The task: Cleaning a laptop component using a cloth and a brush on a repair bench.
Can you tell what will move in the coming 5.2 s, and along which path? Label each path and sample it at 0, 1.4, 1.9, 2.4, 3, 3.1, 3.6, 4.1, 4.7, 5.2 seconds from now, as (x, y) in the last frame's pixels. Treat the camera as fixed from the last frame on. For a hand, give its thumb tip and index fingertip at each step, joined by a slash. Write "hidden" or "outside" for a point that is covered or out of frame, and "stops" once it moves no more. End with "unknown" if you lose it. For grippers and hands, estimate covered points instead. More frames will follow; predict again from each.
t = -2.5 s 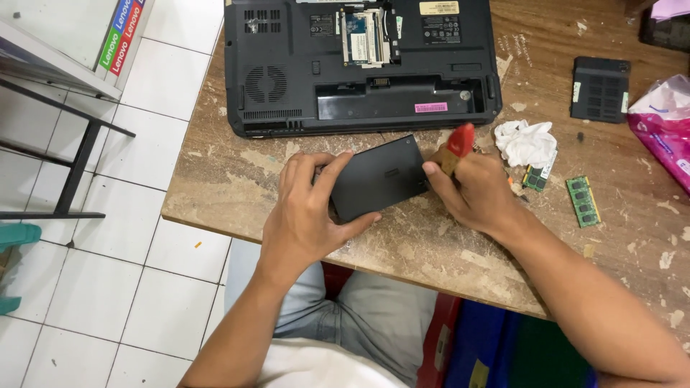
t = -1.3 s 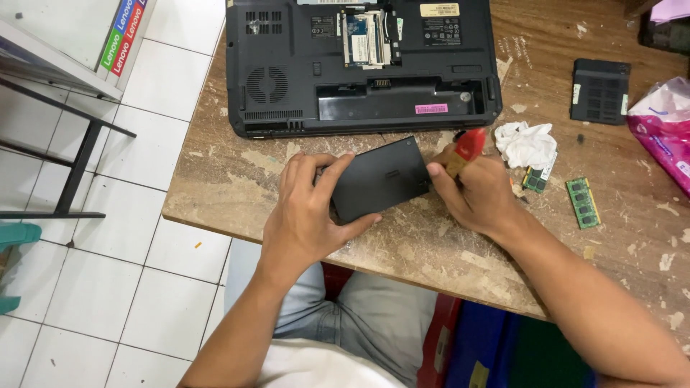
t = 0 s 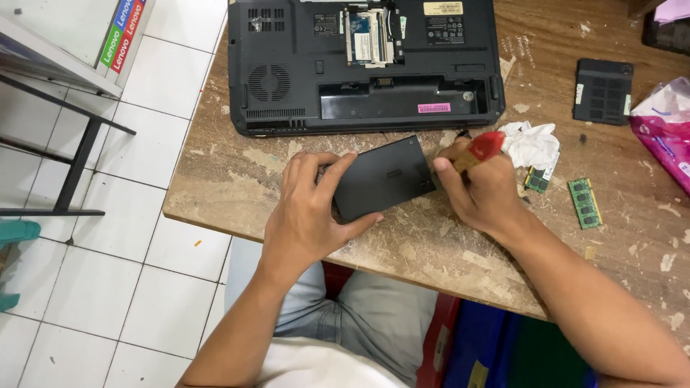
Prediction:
black plastic laptop cover panel: (383, 179) (381, 179) (381, 180) (382, 179) (388, 187) (388, 187) (394, 195) (395, 195) (415, 193) (409, 197)
wooden brush with red-tipped handle: (469, 158) (456, 171) (458, 159) (456, 152) (492, 152) (492, 158) (471, 176) (462, 181) (460, 166) (453, 179)
left hand: (376, 219)/(353, 156) (373, 220)/(353, 159) (375, 219)/(354, 158) (374, 219)/(353, 158) (385, 224)/(360, 162) (384, 227)/(361, 160) (379, 240)/(373, 157) (364, 231)/(375, 161) (361, 223)/(372, 164) (380, 249)/(384, 162)
right hand: (440, 163)/(438, 175) (420, 177)/(414, 179) (427, 165)/(426, 167) (435, 161)/(437, 167) (452, 150)/(441, 143) (449, 154)/(437, 148) (423, 170)/(417, 163) (425, 179)/(424, 180) (428, 170)/(429, 170) (418, 185)/(413, 182)

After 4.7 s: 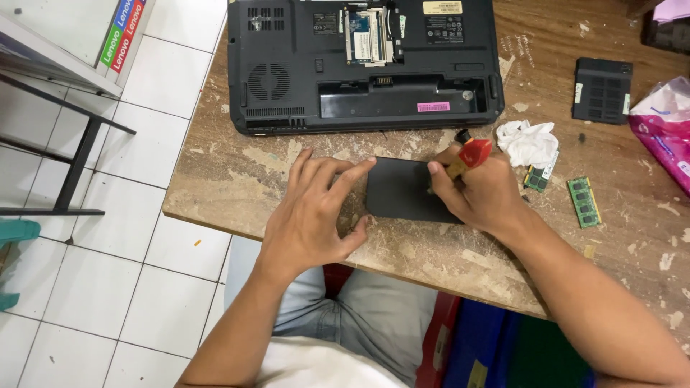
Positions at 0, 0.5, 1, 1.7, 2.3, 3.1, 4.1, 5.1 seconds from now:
black plastic laptop cover panel: (415, 191) (409, 195) (407, 196) (405, 194) (419, 200) (388, 209) stops
wooden brush with red-tipped handle: (459, 165) (452, 177) (452, 181) (462, 160) (448, 174) (444, 193) (465, 166) (451, 185)
left hand: (361, 221)/(372, 162) (380, 247)/(384, 160) (378, 230)/(375, 159) (381, 231)/(372, 159) (378, 223)/(373, 161) (388, 271)/(388, 168) (388, 269)/(384, 167) (387, 268)/(383, 175)
right hand: (428, 168)/(429, 169) (418, 183)/(413, 180) (416, 190)/(418, 184) (433, 164)/(448, 190) (423, 190)/(428, 200) (409, 213)/(402, 203) (420, 171)/(421, 163) (409, 200)/(412, 198)

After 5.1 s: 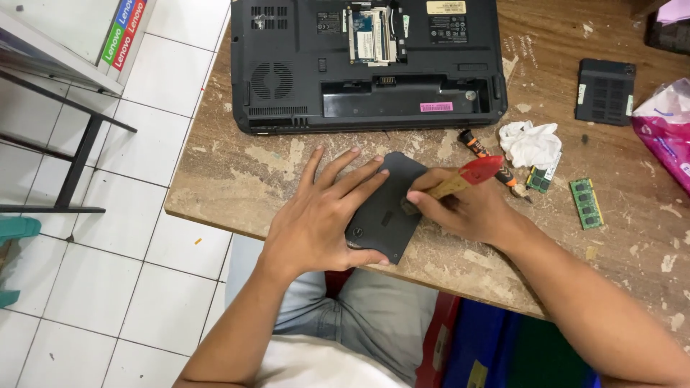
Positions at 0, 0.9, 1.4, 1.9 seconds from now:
wooden brush with red-tipped handle: (453, 184) (465, 168) (454, 175) (456, 171)
left hand: (389, 267)/(385, 173) (391, 271)/(387, 167) (389, 262)/(381, 166) (383, 247)/(366, 183)
right hand: (411, 199)/(414, 197) (418, 173)/(417, 161) (410, 188)/(404, 173) (408, 182)/(400, 169)

